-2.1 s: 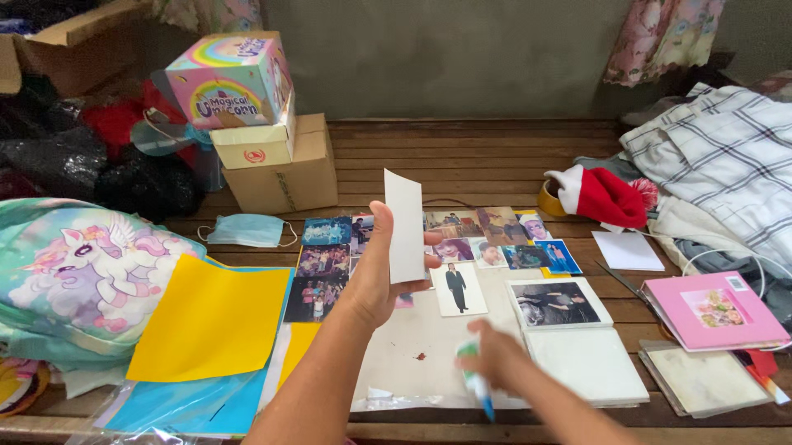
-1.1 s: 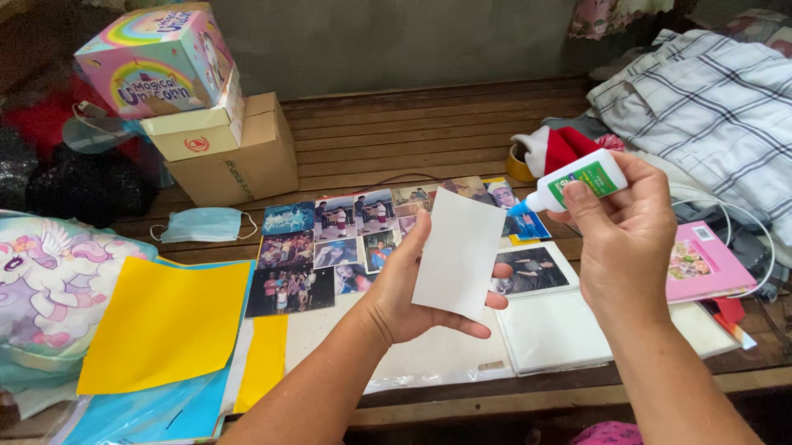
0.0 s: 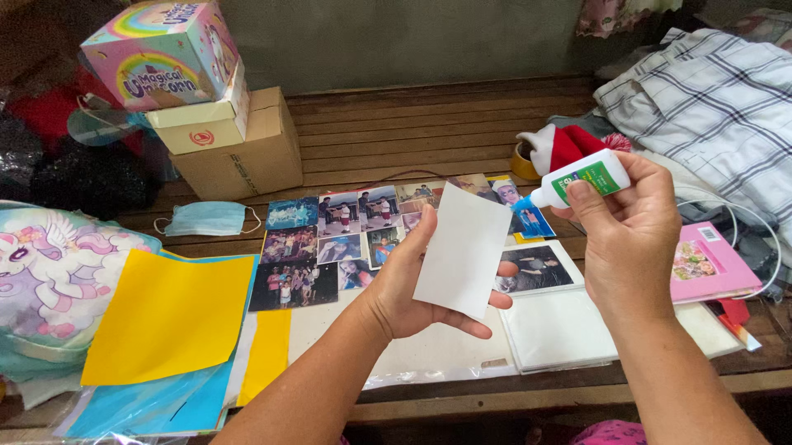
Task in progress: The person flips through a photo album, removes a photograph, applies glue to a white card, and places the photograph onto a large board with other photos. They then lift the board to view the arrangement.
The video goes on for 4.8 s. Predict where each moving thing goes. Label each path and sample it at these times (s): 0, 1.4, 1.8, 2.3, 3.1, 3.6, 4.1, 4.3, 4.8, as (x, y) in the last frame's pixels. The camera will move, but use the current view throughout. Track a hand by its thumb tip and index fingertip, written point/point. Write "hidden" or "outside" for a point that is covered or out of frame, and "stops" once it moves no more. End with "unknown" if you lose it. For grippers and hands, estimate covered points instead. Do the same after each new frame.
group photograph with white back: (464, 251) (454, 243) (443, 234) (439, 230) (456, 244) (463, 250) stops
white glue bottle with blue tip: (577, 182) (582, 180) (553, 191) (545, 197) (591, 178) stops
left hand: (426, 202)/(496, 224) (410, 195)/(490, 210) (392, 189)/(478, 198) (388, 186)/(476, 190) (410, 194)/(490, 212) (421, 197)/(497, 217) stops
right hand: (574, 180)/(603, 158) (583, 181)/(616, 162) (555, 201)/(599, 182) (542, 209)/(583, 196) (600, 181)/(621, 158) (587, 183)/(600, 165) (589, 181)/(603, 162) (588, 182)/(602, 163) (594, 179)/(607, 160)

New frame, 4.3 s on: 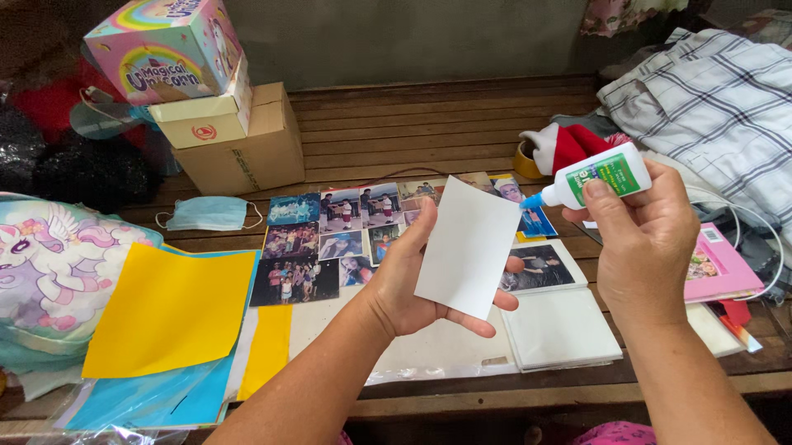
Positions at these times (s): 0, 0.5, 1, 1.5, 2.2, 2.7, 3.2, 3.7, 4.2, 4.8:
group photograph with white back: (468, 248) (467, 246) (468, 247) (468, 247) (467, 246) (467, 247) (468, 247) (467, 246) (413, 217) (412, 213)
white glue bottle with blue tip: (593, 179) (595, 177) (597, 176) (594, 178) (596, 176) (592, 177) (593, 177) (594, 176) (568, 226) (533, 228)
left hand: (425, 195)/(501, 217) (425, 195)/(502, 214) (427, 195)/(501, 213) (426, 195)/(500, 214) (423, 195)/(499, 214) (426, 195)/(501, 214) (427, 194)/(504, 213) (426, 195)/(501, 214) (358, 187)/(433, 190) (357, 188)/(429, 182)
right hand: (593, 181)/(607, 162) (599, 177)/(613, 159) (600, 178)/(612, 161) (596, 179)/(608, 160) (601, 179)/(613, 161) (594, 180)/(605, 163) (597, 181)/(607, 162) (600, 179)/(608, 163) (585, 232)/(585, 205) (548, 230)/(547, 212)

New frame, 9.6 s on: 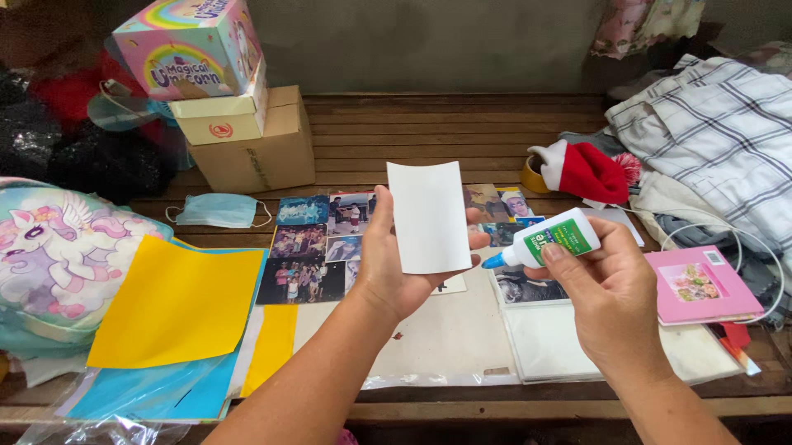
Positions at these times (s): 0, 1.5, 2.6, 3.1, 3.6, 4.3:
group photograph with white back: (429, 218) (474, 241) (385, 232) (389, 233) (405, 242) (483, 259)
white glue bottle with blue tip: (548, 241) (612, 326) hidden hidden (626, 324) (626, 324)
open white photo album: (547, 314) (547, 314) (547, 314) (546, 305) (660, 247) (668, 279)
left hand: (377, 185)/(453, 186) (438, 204)/(497, 222) (363, 204)/(396, 219) (371, 205)/(401, 221) (389, 213)/(416, 231) (495, 276)/(464, 247)
right hand: (553, 247)/(559, 224) (614, 321)/(620, 307) (578, 309)/(602, 284) (568, 302)/(573, 298) (689, 276)/(691, 261) (559, 277)/(548, 286)

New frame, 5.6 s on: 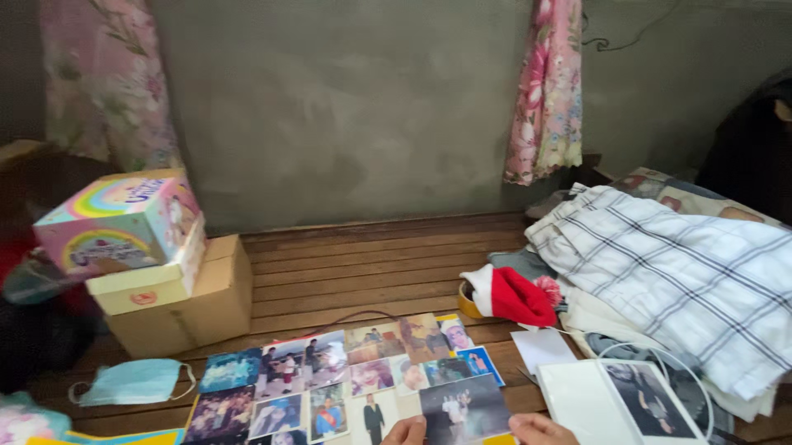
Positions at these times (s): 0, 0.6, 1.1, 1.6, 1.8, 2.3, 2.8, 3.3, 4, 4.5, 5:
group photograph with white back: (464, 410) (458, 425) (452, 425) (454, 419) (453, 418) (452, 419) (452, 419) (451, 416) stops
left hand: (422, 411)/(425, 416) (425, 434)/(416, 431) (424, 440)/(413, 425) (429, 430)/(417, 420) (427, 430)/(417, 420) (428, 432)/(421, 422) (428, 433)/(423, 424) (426, 431)/(422, 421) (430, 437)/(415, 411) (440, 440)/(419, 410) (438, 444)/(423, 412)
right hand: (506, 417)/(504, 416) (500, 435)/(499, 438) (493, 429)/(491, 426) (496, 422)/(495, 419) (494, 424)/(493, 419) (495, 422)/(490, 419) (496, 419)/(489, 417) (493, 416)/(488, 414) (489, 416)/(484, 413) stops

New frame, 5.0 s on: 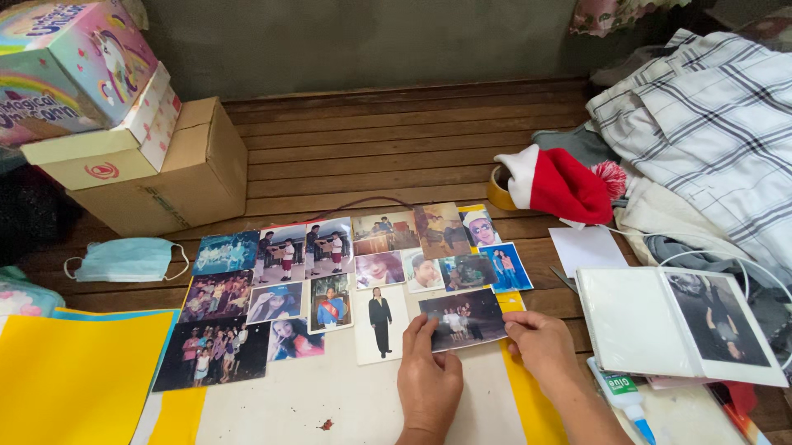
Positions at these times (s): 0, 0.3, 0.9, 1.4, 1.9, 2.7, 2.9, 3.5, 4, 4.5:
group photograph with white back: (463, 319) (461, 318) (455, 315) (456, 317) (457, 315) (453, 313) stops
right hand: (508, 327)/(504, 322) (506, 324)/(502, 318) (505, 317)/(497, 313) (505, 310)/(500, 303) (507, 318)/(501, 309) (502, 321)/(499, 312) (500, 321)/(499, 312) stops

